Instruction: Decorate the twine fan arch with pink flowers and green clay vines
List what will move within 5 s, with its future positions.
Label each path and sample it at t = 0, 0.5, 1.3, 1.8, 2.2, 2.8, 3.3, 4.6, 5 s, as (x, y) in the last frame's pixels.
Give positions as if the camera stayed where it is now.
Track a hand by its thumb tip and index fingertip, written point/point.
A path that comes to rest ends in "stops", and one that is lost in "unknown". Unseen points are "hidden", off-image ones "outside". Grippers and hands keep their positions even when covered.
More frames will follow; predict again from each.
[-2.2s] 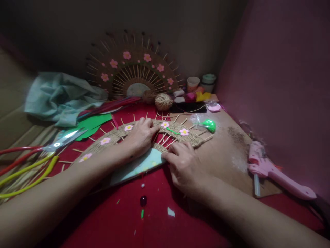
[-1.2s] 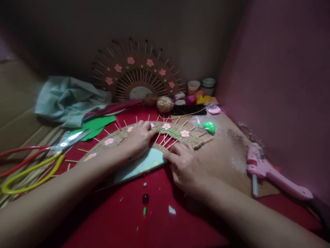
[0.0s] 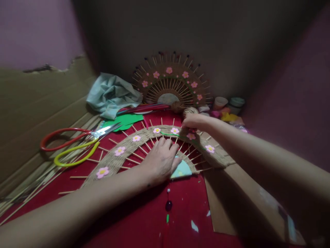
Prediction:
left hand: (181, 158)/(176, 151) (182, 158)/(176, 155) (187, 159)/(183, 156) (190, 161)/(184, 158) (185, 158)/(179, 155) (183, 157)/(177, 154) (183, 157)/(176, 153) (175, 157)/(170, 154) (160, 153)/(157, 150)

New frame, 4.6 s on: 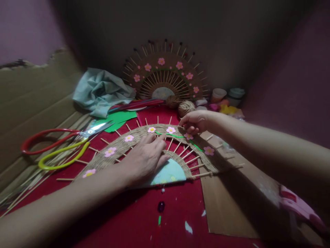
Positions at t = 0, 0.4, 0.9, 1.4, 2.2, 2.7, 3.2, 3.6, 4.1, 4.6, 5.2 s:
twine fan arch with pink flowers and light blue base: (152, 130) (153, 131) (154, 132) (154, 131) (154, 132) (158, 131) (158, 129) (152, 131) stops
clear plastic bag of green clay: (234, 143) (234, 143) (234, 143) (234, 143) (234, 143) (234, 143) (234, 143) (228, 139) (224, 157) (202, 167) (198, 172)
left hand: (168, 156)/(163, 152) (152, 151)/(150, 149) (160, 151)/(157, 144) (160, 152)/(158, 146) (161, 152)/(156, 149) (156, 145)/(156, 139) (158, 143)/(154, 142) (183, 169)/(180, 166) (201, 169)/(199, 167) (199, 166)/(195, 170) (195, 176)/(196, 175)
right hand: (180, 126)/(182, 126) (181, 123)/(179, 123) (169, 136)/(158, 129) (170, 140)/(160, 131) (161, 146)/(157, 130) (175, 134)/(162, 121) (245, 128)/(236, 114) (239, 142)/(226, 133) (220, 155)/(214, 149) (211, 155)/(203, 157) (206, 160)/(202, 163)

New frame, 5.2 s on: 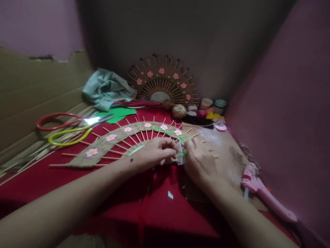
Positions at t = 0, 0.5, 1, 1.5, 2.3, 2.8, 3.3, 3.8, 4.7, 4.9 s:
clear plastic bag of green clay: (181, 153) (180, 161) (178, 159) (180, 156) (180, 158) (179, 161) (179, 161) (179, 164) (176, 161) (178, 160)
left hand: (178, 155)/(179, 155) (176, 159)/(176, 162) (167, 157)/(167, 157) (174, 155)/(176, 154) (172, 155)/(173, 159) (177, 164)/(183, 164) (177, 159)/(180, 161) (179, 163)/(177, 167) (173, 160)/(178, 161) (175, 164)/(180, 164)
right hand: (188, 147)/(186, 150) (173, 170)/(173, 154) (173, 165)/(175, 155) (175, 161)/(175, 149) (173, 163)/(173, 149) (173, 164)/(172, 152) (175, 166)/(177, 139) (177, 165)/(179, 139) (176, 164)/(176, 144) (177, 165)/(177, 143)

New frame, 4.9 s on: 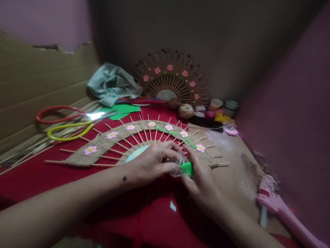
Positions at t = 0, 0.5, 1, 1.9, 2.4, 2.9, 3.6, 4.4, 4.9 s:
clear plastic bag of green clay: (184, 167) (181, 166) (185, 162) (192, 158) (198, 151) (214, 147) (232, 143) stops
small piece of green clay: hidden hidden (168, 138) (174, 158) (160, 132) (169, 147) hidden hidden hidden
left hand: (180, 170)/(186, 171) (180, 166)/(178, 171) (168, 135)/(173, 132) (183, 160)/(184, 153) (164, 128)/(166, 126) (174, 140)/(172, 141) (177, 165)/(192, 143) (173, 164)/(181, 151) (211, 152)/(211, 130)
right hand: (182, 171)/(182, 146) (180, 170)/(179, 146) (182, 166)/(180, 147) (184, 162)/(182, 148) (192, 148)/(188, 148) unknown

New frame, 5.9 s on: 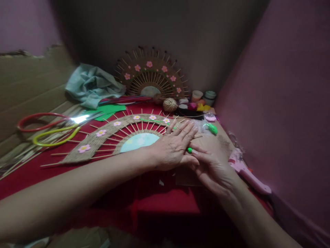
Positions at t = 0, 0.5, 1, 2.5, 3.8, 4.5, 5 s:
left hand: (199, 161)/(198, 128) (179, 144)/(179, 127) (183, 152)/(182, 134) (181, 153)/(181, 137) (186, 165)/(185, 146) (194, 174)/(188, 149) (193, 175)/(184, 148)
right hand: (189, 150)/(188, 141) (185, 167)/(180, 152) (180, 186)/(180, 162) (172, 177)/(186, 151) (182, 174)/(192, 147) (186, 172)/(187, 150) (184, 167)/(191, 148)

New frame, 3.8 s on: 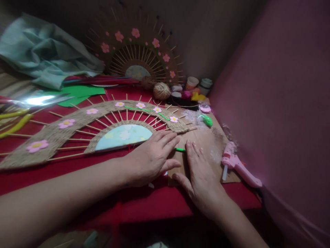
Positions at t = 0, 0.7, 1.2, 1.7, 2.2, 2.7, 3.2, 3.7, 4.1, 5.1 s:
small piece of green clay: (180, 149) (180, 149) (181, 151) (184, 150) (188, 153) (192, 157) (190, 155) (188, 153) (187, 152) hidden
left hand: (181, 164)/(180, 141) (188, 172)/(182, 144) (189, 175)/(178, 142) (192, 174)/(178, 143) (182, 162)/(174, 138) (184, 157)/(180, 136) (199, 194)/(191, 152) (193, 188)/(188, 154) (194, 190)/(184, 153) (192, 194)/(186, 155)
right hand: (175, 173)/(188, 142) (179, 170)/(181, 145) (178, 165)/(186, 143) (182, 165)/(193, 142) (161, 196)/(174, 158) (164, 188)/(176, 154) (177, 175)/(184, 149) (177, 174)/(184, 149) (175, 177)/(188, 149) (168, 181)/(177, 151)

